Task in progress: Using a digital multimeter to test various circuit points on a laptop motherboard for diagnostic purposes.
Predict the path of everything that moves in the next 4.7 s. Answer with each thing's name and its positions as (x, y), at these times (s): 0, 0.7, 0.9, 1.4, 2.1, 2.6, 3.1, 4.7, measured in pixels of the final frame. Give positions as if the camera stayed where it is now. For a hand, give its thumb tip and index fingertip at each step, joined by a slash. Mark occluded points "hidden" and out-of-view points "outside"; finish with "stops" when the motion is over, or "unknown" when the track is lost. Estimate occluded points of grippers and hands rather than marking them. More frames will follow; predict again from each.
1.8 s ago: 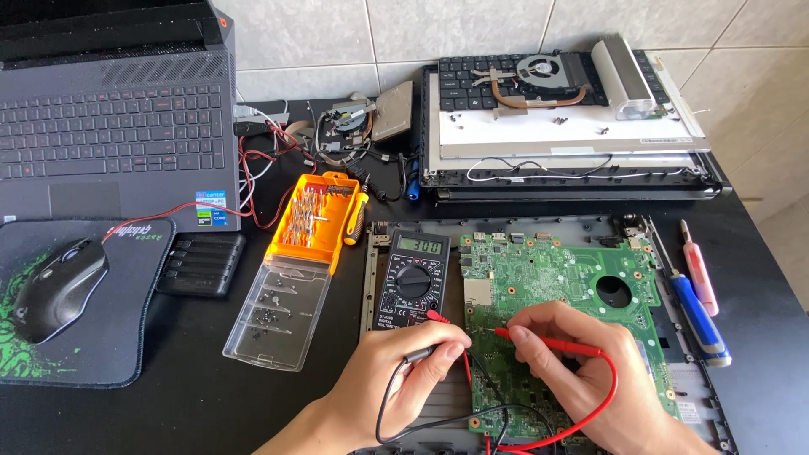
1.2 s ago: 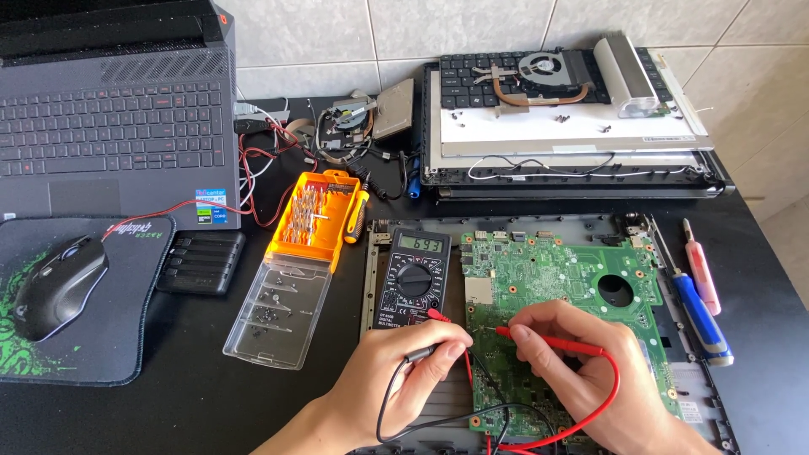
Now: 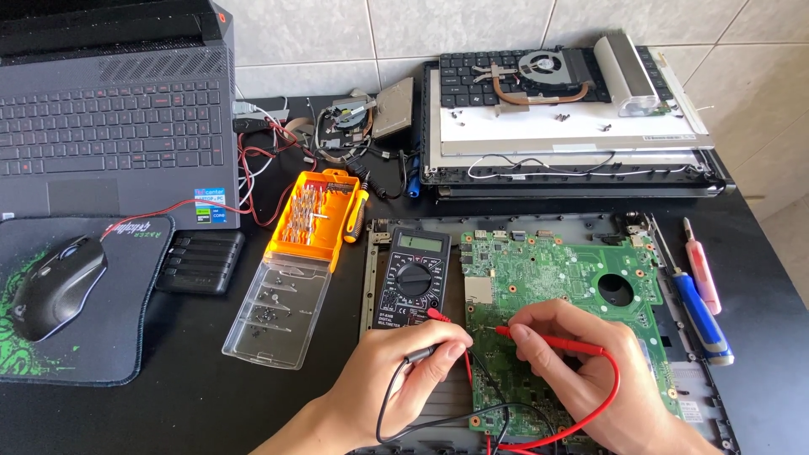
red multimeter probe: (549, 340) (550, 339) (550, 339) (549, 340) (549, 340) (548, 339) (549, 340) (535, 330)
right hand: (521, 334)/(513, 332) (520, 334)/(512, 332) (520, 333)/(512, 331) (520, 334)/(512, 331) (519, 332)/(512, 333) (520, 332)/(512, 331) (520, 333)/(513, 331) (611, 288)/(593, 276)

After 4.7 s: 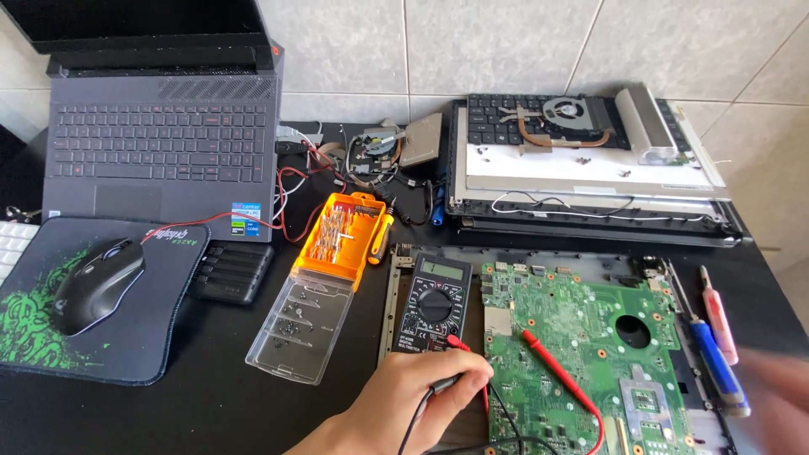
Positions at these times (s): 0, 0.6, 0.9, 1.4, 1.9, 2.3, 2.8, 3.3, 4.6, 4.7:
red multimeter probe: (556, 368) (556, 368) (556, 368) (556, 368) (556, 368) (556, 368) (556, 368) (556, 368) (583, 357) (595, 356)

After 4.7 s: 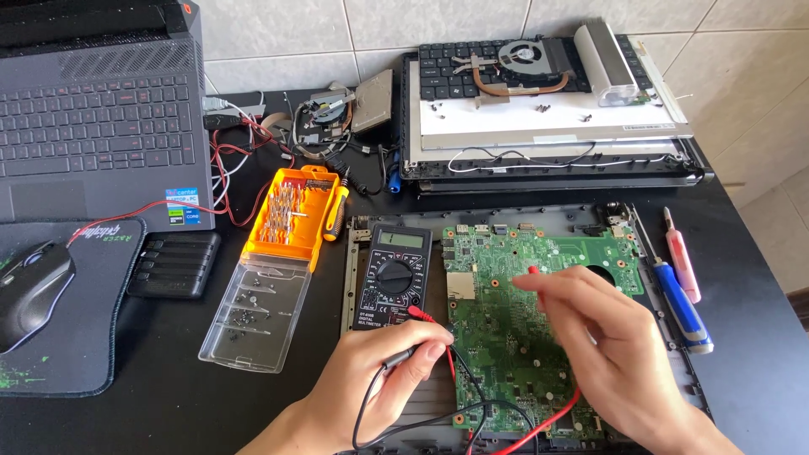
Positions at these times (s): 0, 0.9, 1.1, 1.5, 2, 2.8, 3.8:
red multimeter probe: (556, 311) (562, 363) (546, 373) (540, 377) stops
black multimeter probe: (417, 349) (414, 383) stops
left hand: (434, 350)/(448, 347) (441, 372)/(454, 379) stops
right hand: (550, 299)/(513, 284) (520, 329)/(522, 368) (502, 348)/(511, 375) (494, 356)/(505, 378) (493, 359)/(507, 378) (495, 354)/(503, 377) (496, 350)/(502, 376)

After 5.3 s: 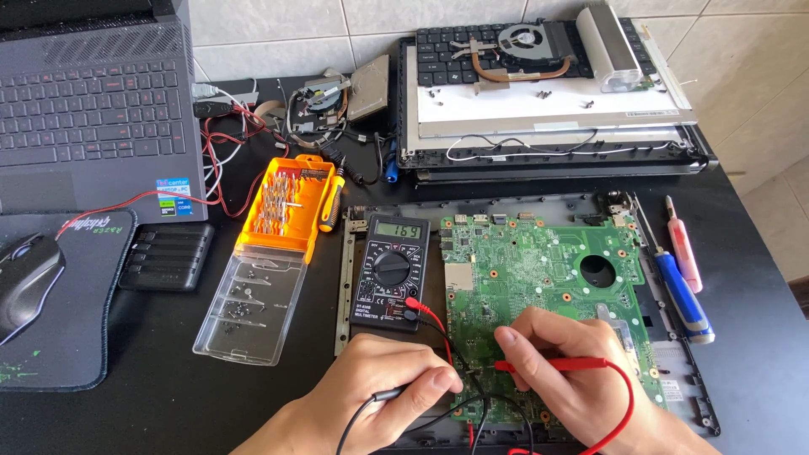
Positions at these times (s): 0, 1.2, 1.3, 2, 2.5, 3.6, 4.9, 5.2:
black multimeter probe: (417, 388) (421, 391) (421, 392) (423, 391) (421, 397) (426, 400) (429, 406) (428, 406)
left hand: (447, 375)/(457, 388) (450, 384)/(461, 392) (450, 384)/(461, 391) (451, 385)/(455, 394) (450, 389)/(457, 397) (459, 395)/(460, 399) (464, 401)/(464, 398) (464, 401)/(464, 398)

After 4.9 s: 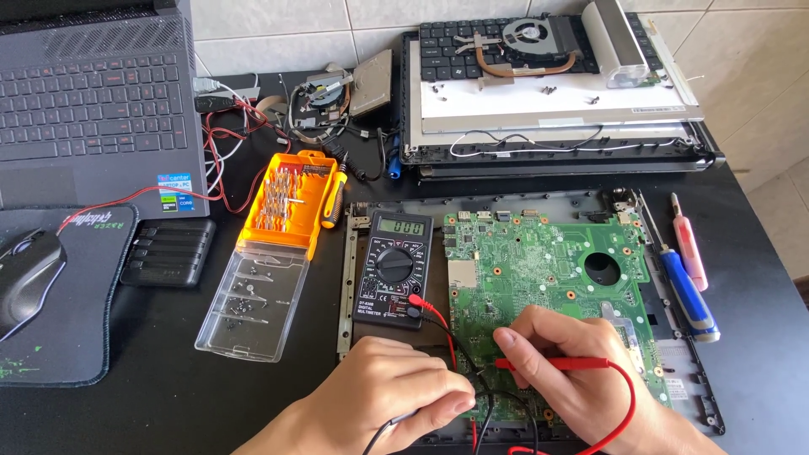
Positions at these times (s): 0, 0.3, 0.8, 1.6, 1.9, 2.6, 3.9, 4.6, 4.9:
red multimeter probe: (551, 363) (551, 364) (551, 362) (551, 363) (552, 363) (574, 315) (552, 326) stops
black multimeter probe: (432, 404) (432, 404) (432, 404) (432, 403) (433, 402) (429, 377) (446, 338) stops
left hand: (468, 399)/(467, 396) (467, 399)/(467, 396) (468, 399)/(467, 396) (467, 399)/(467, 395) (466, 396)/(465, 398) (456, 383)/(468, 368) (463, 342)/(463, 327) stops
right hand: (504, 335)/(521, 374) (504, 336)/(520, 373) (503, 337)/(520, 372) (502, 336)/(519, 371) (503, 336)/(518, 371) (531, 300)/(533, 306) (518, 316)/(522, 321) stops

